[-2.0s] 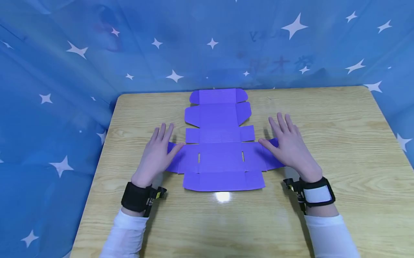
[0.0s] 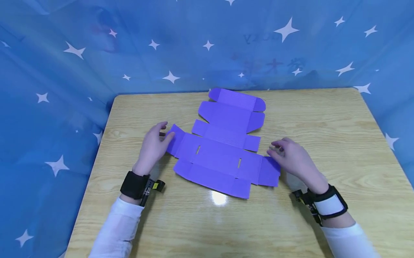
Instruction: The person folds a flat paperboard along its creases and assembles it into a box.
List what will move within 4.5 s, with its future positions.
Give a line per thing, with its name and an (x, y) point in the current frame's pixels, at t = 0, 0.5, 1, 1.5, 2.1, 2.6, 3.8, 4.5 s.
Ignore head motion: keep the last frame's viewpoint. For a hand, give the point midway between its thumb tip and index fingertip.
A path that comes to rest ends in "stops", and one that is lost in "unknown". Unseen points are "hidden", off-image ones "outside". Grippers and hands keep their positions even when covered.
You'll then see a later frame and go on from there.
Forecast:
purple paperboard box blank: (226, 138) (225, 139) (225, 138) (227, 139) (236, 144) (236, 146) stops
left hand: (170, 128) (167, 146) (173, 159) (179, 158) (184, 130) (178, 133) (189, 132) (178, 153)
right hand: (268, 147) (259, 105) (249, 99) (258, 102) (288, 131) (287, 123) (293, 141) (280, 115)

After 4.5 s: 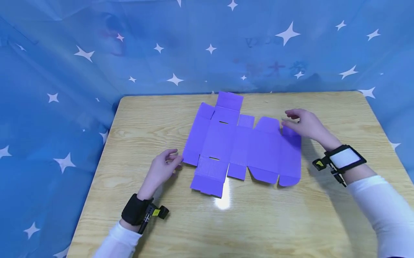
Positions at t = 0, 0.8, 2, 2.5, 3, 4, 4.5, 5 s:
left hand: (180, 153) (189, 156) (196, 119) (224, 138) (237, 161) unknown
right hand: (282, 118) (281, 130) (275, 161) (276, 153) (275, 149) (251, 114) (250, 101) (254, 99)

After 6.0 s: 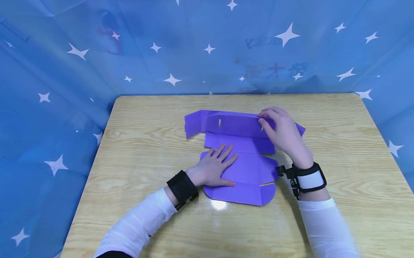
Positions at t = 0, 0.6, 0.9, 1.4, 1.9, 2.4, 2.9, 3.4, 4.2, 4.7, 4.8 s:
right hand: (257, 119) (254, 124) (253, 126) (253, 126) (252, 126) (253, 127) (251, 128) (249, 130) (247, 133) stops

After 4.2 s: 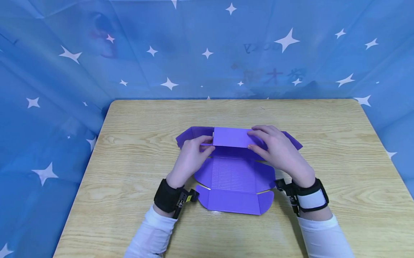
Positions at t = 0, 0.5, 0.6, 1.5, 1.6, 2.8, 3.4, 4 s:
left hand: (213, 143) (203, 141) (201, 141) (204, 145) (208, 146) (213, 149) (211, 149) (208, 150)

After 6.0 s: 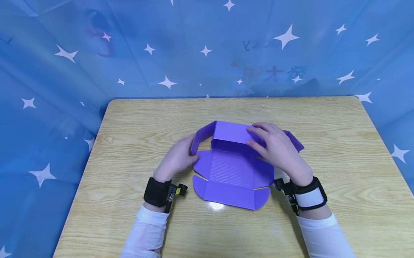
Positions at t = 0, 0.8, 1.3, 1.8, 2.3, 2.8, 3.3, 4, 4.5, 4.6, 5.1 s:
left hand: (201, 146) (200, 148) (203, 146) (203, 147) (211, 148) (215, 148) (219, 136) (220, 134) (217, 134) stops

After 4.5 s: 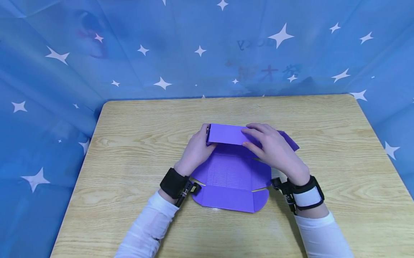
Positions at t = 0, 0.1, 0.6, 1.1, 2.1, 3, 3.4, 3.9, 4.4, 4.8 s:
purple paperboard box blank: (231, 155) (231, 155) (231, 156) (231, 157) (228, 159) (224, 157) (219, 155) (218, 154) (221, 155) (222, 155)
left hand: (213, 134) (212, 134) (210, 136) (210, 137) (208, 144) (202, 142) (197, 140) (196, 140) (199, 141) (200, 140)

